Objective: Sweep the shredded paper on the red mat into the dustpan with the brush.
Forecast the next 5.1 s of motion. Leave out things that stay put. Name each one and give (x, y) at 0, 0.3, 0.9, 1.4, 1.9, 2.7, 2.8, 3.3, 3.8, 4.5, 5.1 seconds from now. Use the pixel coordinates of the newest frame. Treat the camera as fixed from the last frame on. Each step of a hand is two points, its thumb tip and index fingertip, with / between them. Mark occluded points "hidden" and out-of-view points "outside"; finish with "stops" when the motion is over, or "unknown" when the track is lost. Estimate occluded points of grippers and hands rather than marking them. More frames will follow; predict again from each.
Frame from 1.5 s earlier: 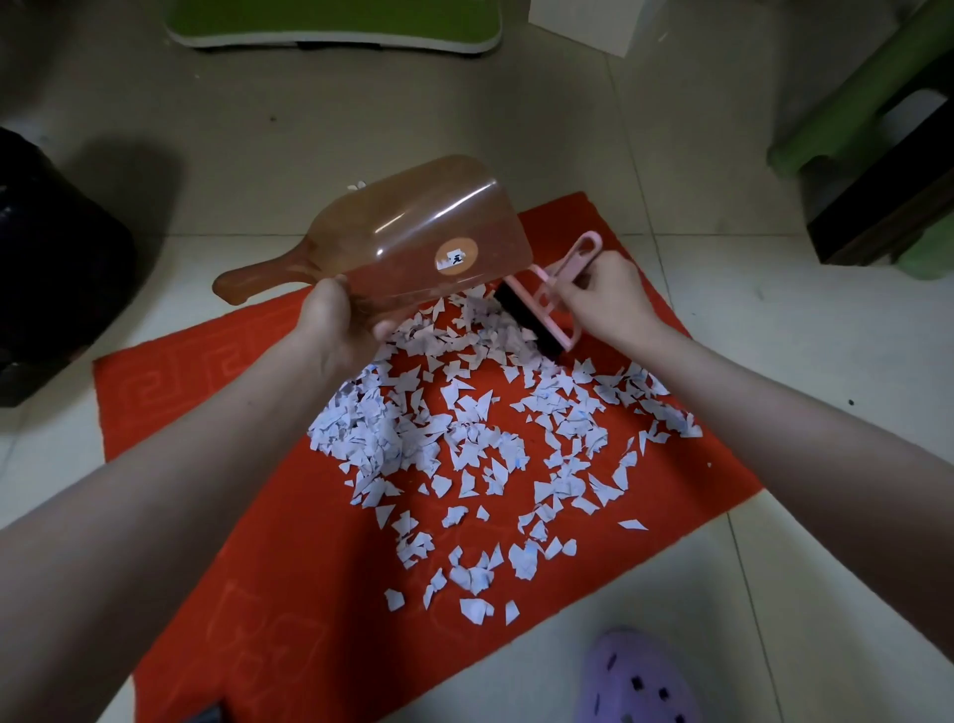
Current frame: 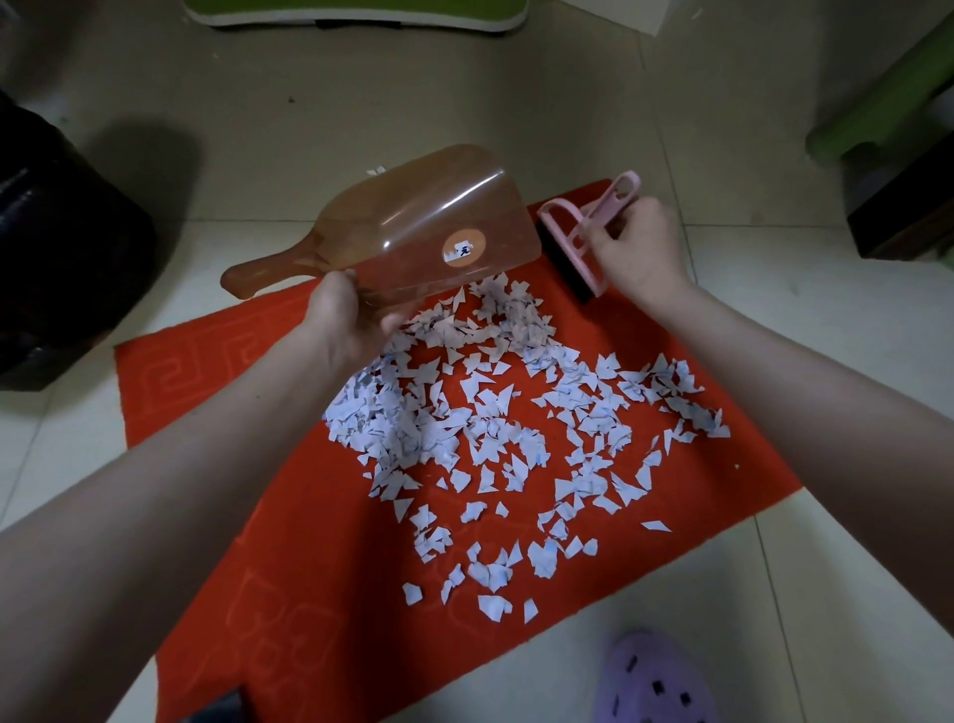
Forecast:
translucent orange dustpan: (422, 225) (417, 229) (409, 222) (409, 227) (406, 226) (400, 217) (401, 216) (421, 220) (430, 224) (443, 234) (441, 226)
pink hand brush with black bristles: (578, 241) (562, 245) (564, 238) (561, 222) (548, 224) (545, 257) (554, 251) (546, 295) (553, 304) (589, 267) (602, 277)
left hand: (368, 280)/(396, 269) (363, 286)/(390, 274) (359, 279)/(384, 270) (358, 283)/(384, 274) (356, 282)/(381, 271) (357, 274)/(379, 263) (356, 278)/(380, 265) (373, 276)/(396, 263) (381, 277)/(405, 265) (382, 293)/(412, 283) (391, 283)/(415, 271)
right hand: (587, 222)/(580, 223) (561, 241)/(563, 242) (570, 219)/(567, 225) (559, 215)/(558, 210) (556, 204)/(547, 200) (550, 242)/(538, 233) (557, 241)/(543, 233) (539, 280)/(534, 274) (555, 287)/(546, 281) (594, 263)/(588, 256) (605, 259)/(593, 253)

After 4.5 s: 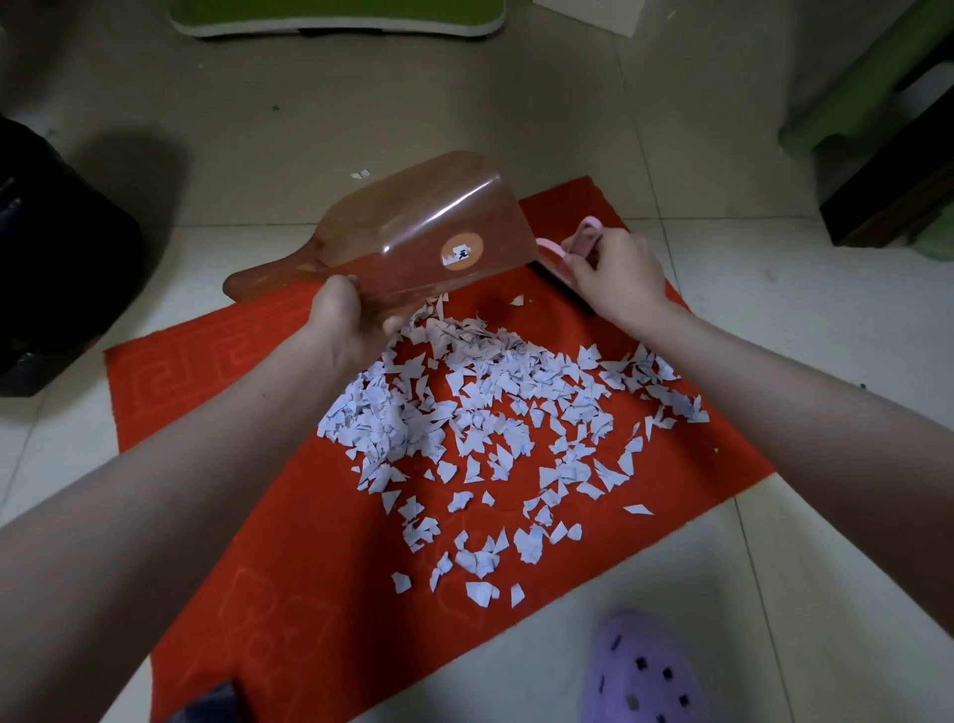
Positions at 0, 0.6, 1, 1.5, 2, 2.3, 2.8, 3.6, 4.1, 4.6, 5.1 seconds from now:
translucent orange dustpan: (422, 230) (420, 223) (429, 226) (485, 233) (481, 239) (485, 231) (445, 220) (411, 218) (399, 220) (363, 220) (371, 214)
pink hand brush with black bristles: (566, 259) (578, 268) (562, 285) (664, 300) (641, 306) (648, 315) (572, 316) (559, 285) (522, 293) (456, 286) (483, 269)
pile of shredded white paper: (481, 417) (483, 416) (482, 416) (491, 420) (493, 421) (493, 420) (482, 423) (469, 415) (467, 414) (461, 416) (459, 417)
left hand: (364, 289)/(394, 278) (372, 279)/(396, 267) (373, 283)/(400, 268) (425, 280)/(456, 274) (420, 286)/(448, 286) (427, 283)/(455, 277) (398, 277)/(422, 266) (366, 270)/(391, 265) (354, 273)/(380, 268) (319, 279)/(344, 270) (325, 277)/(352, 268)
right hand: (570, 255)/(566, 249) (580, 251)/(570, 246) (559, 269)/(548, 264) (655, 289)/(667, 304) (651, 289)/(639, 277) (657, 297)/(645, 290) (591, 299)/(574, 285) (573, 267)/(553, 258) (528, 275)/(511, 269) (455, 288)/(452, 284) (487, 265)/(481, 257)

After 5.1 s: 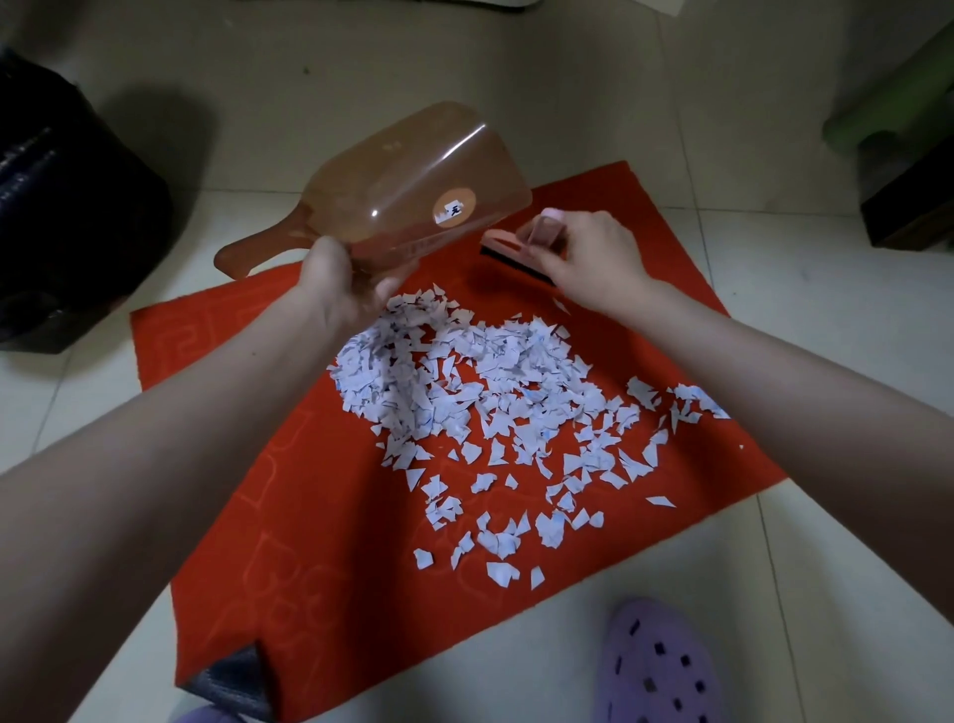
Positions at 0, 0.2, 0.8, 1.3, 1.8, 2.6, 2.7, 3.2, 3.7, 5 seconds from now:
translucent orange dustpan: (413, 188) (423, 194) (443, 195) (464, 196) (490, 204) (522, 208) (529, 205) (536, 218) (543, 221) (560, 226)
pink hand brush with black bristles: (523, 250) (523, 291) (553, 298) (607, 298) (633, 304) (749, 333) (736, 352) (718, 350) (693, 357) (716, 401)
pile of shredded white paper: (489, 400) (488, 400) (493, 400) (494, 400) (499, 404) (500, 408) stops
left hand: (363, 250)/(389, 242) (373, 255)/(397, 247) (393, 253)/(415, 247) (410, 256)/(434, 247) (427, 259)/(451, 253) (459, 258)/(482, 255) (462, 255)/(485, 253) (471, 266)/(492, 264) (478, 270)/(502, 267) (492, 275)/(517, 267)
right hand: (528, 247)/(521, 239) (523, 292)/(514, 288) (558, 300)/(549, 296) (610, 289)/(598, 282) (658, 286)/(647, 270) (747, 329)/(750, 333) (735, 351)/(738, 351) (735, 326)/(722, 335) (715, 344)/(708, 342) (739, 400)/(735, 395)

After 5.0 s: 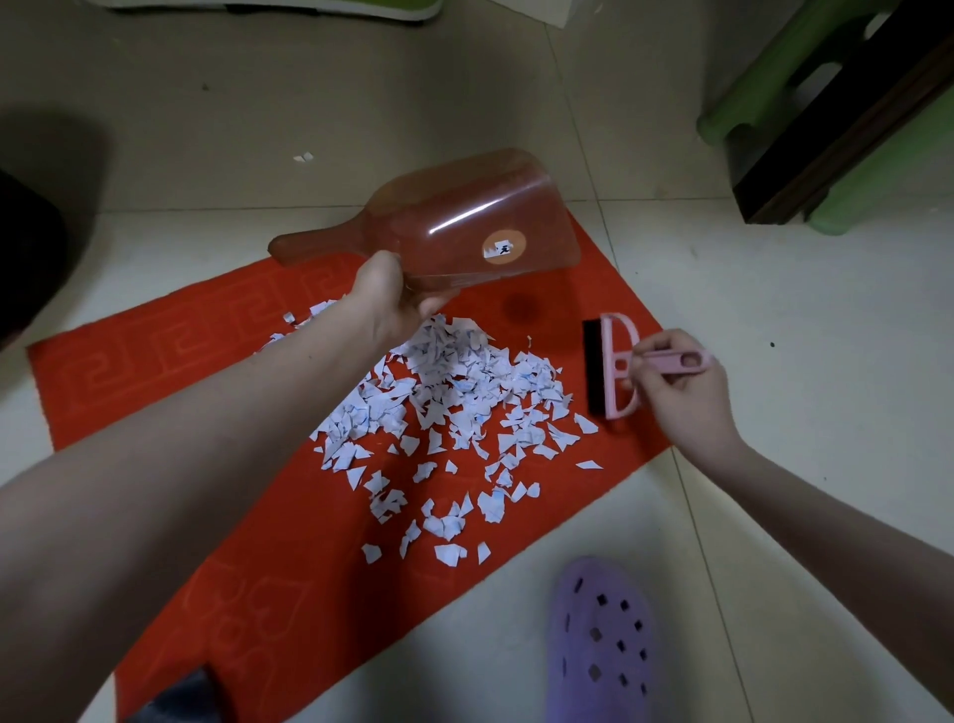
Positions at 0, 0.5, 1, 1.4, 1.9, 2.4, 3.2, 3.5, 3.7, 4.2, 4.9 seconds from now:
pink hand brush with black bristles: (620, 365) (608, 394) (602, 361) (580, 332) (539, 342) (541, 340) (544, 362) (587, 350) (552, 373) (601, 356) (606, 377)
right hand: (639, 363)/(634, 358) (613, 386)/(602, 388) (613, 345)/(604, 349) (595, 322)/(587, 314) (554, 330)/(541, 328) (556, 322)/(542, 321) (556, 346)/(542, 350) (598, 318)/(582, 335) (571, 351)/(557, 355) (617, 331)/(602, 341) (610, 352)/(601, 366)

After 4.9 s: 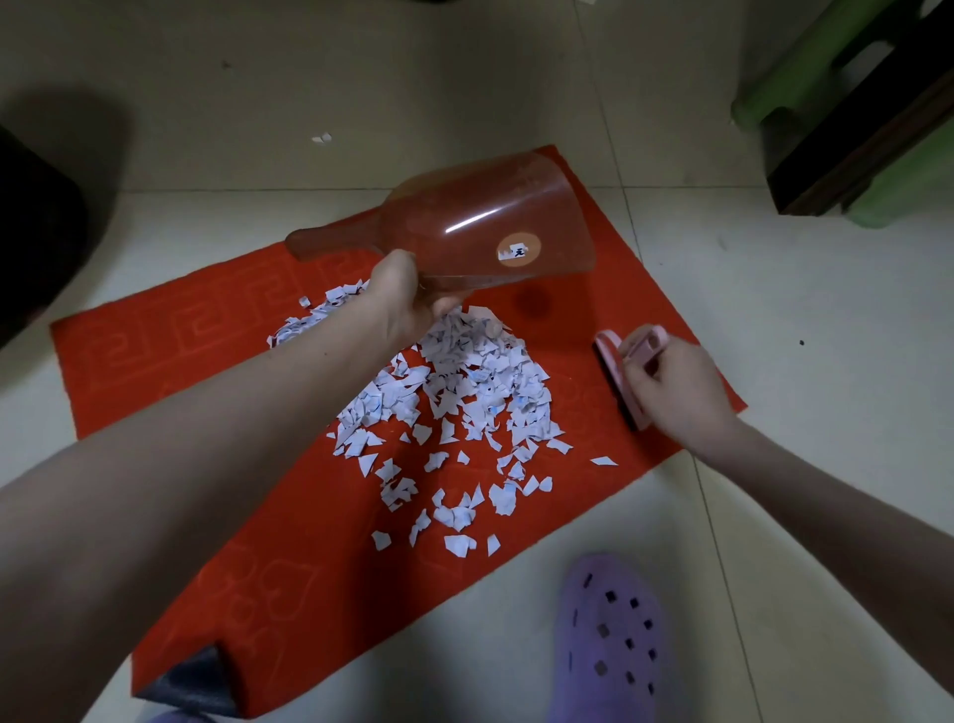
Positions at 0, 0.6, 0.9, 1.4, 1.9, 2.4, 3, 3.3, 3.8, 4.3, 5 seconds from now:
translucent orange dustpan: (481, 224) (483, 224) (482, 229) (481, 227) (479, 227) (478, 229) (475, 230) (479, 231) (469, 228) (438, 226) (422, 227)
pink hand brush with black bristles: (626, 371) (633, 358) (594, 413) (629, 409) (612, 376) (599, 349) (618, 376) (573, 395) (456, 512) (412, 440) (409, 524)
pile of shredded white paper: (443, 385) (440, 387) (437, 388) (437, 387) (437, 386) (436, 385) (436, 386) (436, 385) (436, 384) (417, 380) (410, 379)
left hand: (425, 270)/(453, 262) (427, 274)/(455, 259) (428, 274)/(455, 262) (425, 273)/(452, 262) (424, 272)/(450, 264) (424, 274)/(450, 266) (423, 275)/(450, 266) (426, 278)/(452, 267) (409, 274)/(436, 266) (381, 274)/(407, 265) (366, 274)/(391, 265)
right hand: (631, 345)/(621, 359) (645, 337)/(635, 347) (605, 401)/(594, 406) (625, 405)/(624, 416) (626, 365)/(614, 362) (614, 330)/(601, 313) (624, 357)/(606, 352) (590, 372)/(563, 368) (452, 494)/(433, 492) (417, 444)/(404, 437) (405, 505)/(387, 506)

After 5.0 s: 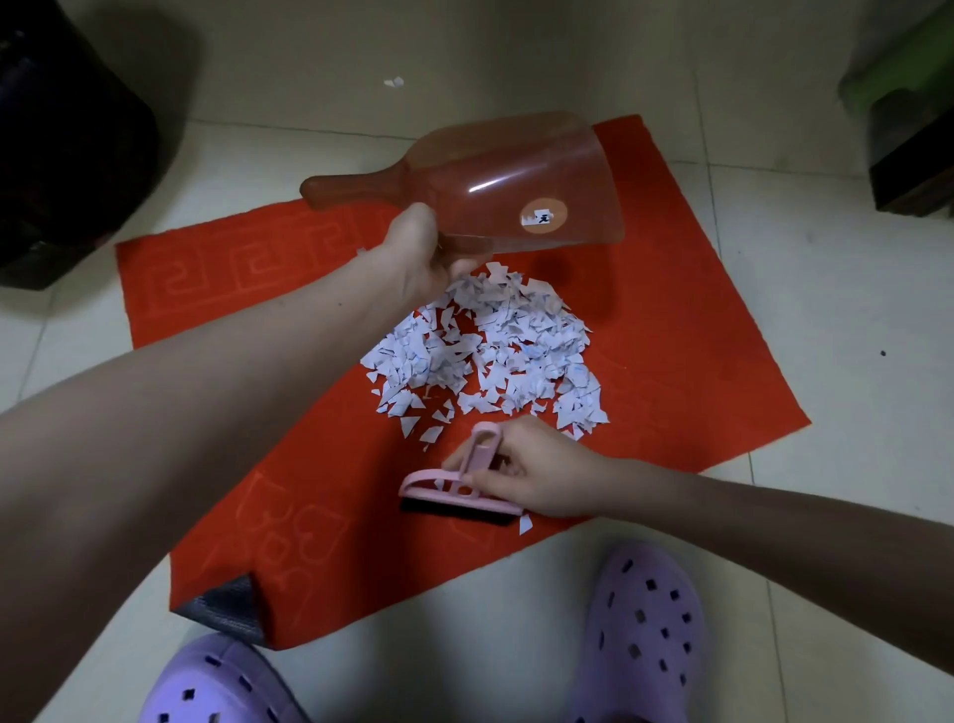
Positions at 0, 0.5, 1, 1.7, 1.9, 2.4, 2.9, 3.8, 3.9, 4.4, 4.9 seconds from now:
translucent orange dustpan: (507, 185) (499, 164) (492, 165) (491, 166) (510, 174) (526, 182) (529, 182) (503, 174) (500, 172) (525, 190) (516, 202)
pink hand brush with black bristles: (465, 489) (443, 423) (456, 358) (462, 365) (480, 375) (499, 505) (502, 418) (466, 364) (477, 363) (514, 380) (559, 422)
pile of shredded white paper: (481, 344) (475, 334) (471, 325) (467, 323) (480, 329) (493, 340) (498, 338) (476, 325) (474, 324) (491, 328) (489, 337)
left hand: (442, 230)/(470, 223) (432, 216)/(458, 212) (425, 214)/(452, 209) (424, 213)/(450, 209) (442, 219)/(471, 218) (454, 226)/(484, 225) (461, 228)/(490, 224) (437, 218)/(460, 216) (434, 216)/(459, 212) (457, 225)/(485, 218) (447, 217)/(474, 220)
right hand: (463, 470)/(444, 469) (453, 416)/(431, 404) (462, 349)/(446, 344) (480, 340)/(460, 337) (496, 354)/(479, 347) (499, 473)/(478, 471) (516, 401)/(499, 394) (462, 347)/(454, 353) (490, 341)/(475, 342) (522, 362)/(509, 360) (556, 404)/(540, 402)

